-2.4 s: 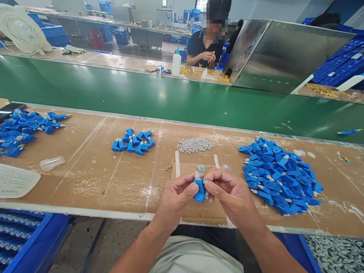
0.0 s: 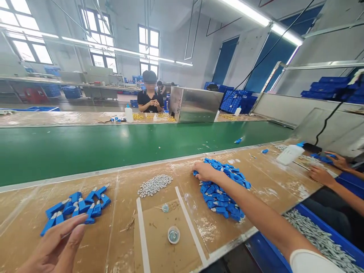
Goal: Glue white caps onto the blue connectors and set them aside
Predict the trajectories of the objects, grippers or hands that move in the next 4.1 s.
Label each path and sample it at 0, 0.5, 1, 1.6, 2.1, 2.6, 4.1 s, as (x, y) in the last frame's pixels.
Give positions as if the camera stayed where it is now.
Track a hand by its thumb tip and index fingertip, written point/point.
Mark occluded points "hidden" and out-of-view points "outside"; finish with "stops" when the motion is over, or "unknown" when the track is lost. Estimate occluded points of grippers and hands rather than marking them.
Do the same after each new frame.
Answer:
blue connector with white tip: (195, 173) (181, 202) (149, 228) (150, 239) (158, 242) (176, 248) (166, 251)
thin wooden glue stick: hidden hidden hidden (182, 233) (183, 231) (182, 233) (190, 224)
right hand: (190, 171)/(189, 167) (185, 210)/(184, 198) (183, 229)/(180, 215) (178, 231)/(180, 236) (184, 230)/(185, 234) (191, 225)/(190, 226) (195, 218)/(195, 218)

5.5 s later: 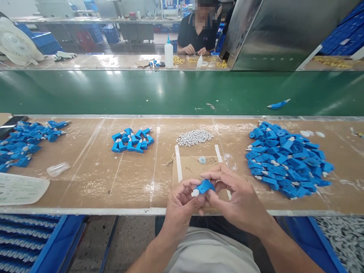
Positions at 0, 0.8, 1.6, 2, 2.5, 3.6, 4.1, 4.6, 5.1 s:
blue connector with white tip: (204, 187) (176, 187) (169, 176) (179, 168) (187, 166) (190, 166) stops
small white cap: hidden hidden hidden (192, 170) (200, 167) (197, 168) stops
left hand: (203, 197)/(200, 187) (173, 190)/(179, 183) (165, 180)/(173, 172) (177, 171)/(180, 163) (186, 167)/(189, 160) (189, 167)/(189, 159) (191, 169)/(190, 160) stops
right hand: (208, 191)/(201, 183) (191, 150)/(190, 152) (189, 145)/(189, 149) (193, 169)/(194, 174) (201, 164)/(203, 170) (197, 168)/(197, 174) stops

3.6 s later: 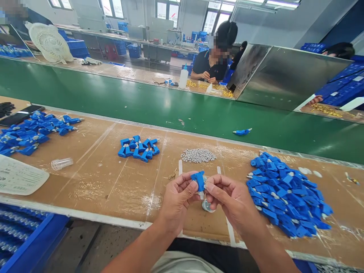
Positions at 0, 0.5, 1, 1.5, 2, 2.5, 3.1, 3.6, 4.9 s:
blue connector with white tip: (198, 181) (198, 182) (200, 183) (198, 182) (198, 180) (198, 181) (197, 180) (196, 178) (205, 177)
left hand: (199, 182)/(198, 174) (201, 184)/(198, 175) (203, 186)/(199, 176) (201, 185)/(198, 176) (201, 185)/(197, 174) (201, 185)/(197, 175) (200, 184)/(196, 174) (198, 186)/(194, 173) (211, 184)/(204, 170)
right hand: (206, 185)/(205, 190) (204, 185)/(206, 191) (206, 186)/(207, 192) (205, 187)/(205, 191) (206, 185)/(205, 190) (204, 186)/(205, 190) (204, 187)/(203, 191) (204, 187)/(203, 191) (211, 185)/(205, 176)

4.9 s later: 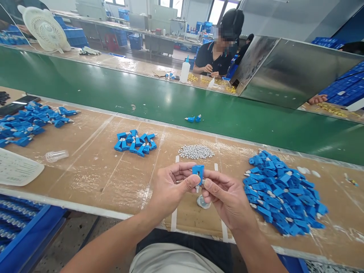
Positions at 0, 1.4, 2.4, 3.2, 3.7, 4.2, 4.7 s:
blue connector with white tip: (198, 174) (195, 181) (195, 180) (196, 188) (196, 190) (191, 185) (194, 187)
left hand: (204, 182)/(199, 167) (196, 184)/(195, 172) (197, 178)/(196, 174) (198, 187)/(194, 177) (198, 191)/(198, 180) (186, 187)/(192, 184) (186, 183)/(195, 181)
right hand: (204, 182)/(199, 172) (200, 189)/(196, 183) (202, 188)/(192, 172) (197, 194)/(189, 182) (197, 197)/(190, 182) (201, 187)/(188, 174) (195, 185)/(187, 183)

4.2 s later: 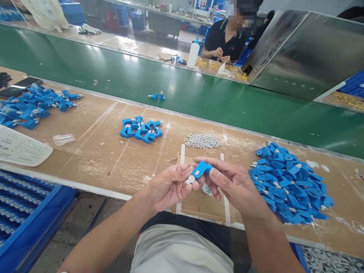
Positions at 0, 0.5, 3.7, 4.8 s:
left hand: (194, 172)/(200, 170) (193, 169)/(203, 168) (282, 135)/(266, 137) (225, 168)/(231, 171)
right hand: (210, 172)/(196, 160) (204, 171)/(195, 169) (295, 152)/(301, 150) (250, 172)/(242, 158)

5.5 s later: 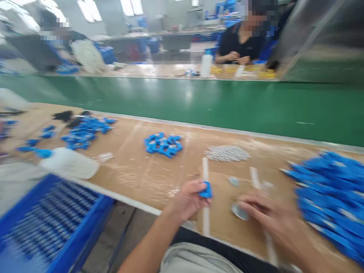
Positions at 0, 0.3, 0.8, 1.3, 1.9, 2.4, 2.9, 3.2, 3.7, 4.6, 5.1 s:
blue connector with white tip: (206, 190) (208, 194) (229, 193) (241, 202) (238, 202) (237, 205) (233, 202) (228, 201) (211, 186) (213, 189) (214, 188)
thin wooden glue stick: hidden hidden (258, 197) (261, 197) (252, 196) (251, 205) (266, 202) (249, 203) hidden hidden hidden
pile of small white caps: (227, 153) (227, 153) (227, 153) (227, 153) (227, 153) (227, 153) (227, 153) (227, 153) (227, 153) (227, 144) (226, 149)
left hand: (207, 185)/(207, 188) (207, 187)/(212, 190) (229, 186)/(232, 192) (243, 195)/(247, 204) (240, 195)/(243, 203) (238, 197)/(242, 203) (233, 198)/(240, 200) (228, 197)/(235, 196) (208, 183)/(213, 180) (210, 182)/(215, 182) (213, 182)/(216, 181)

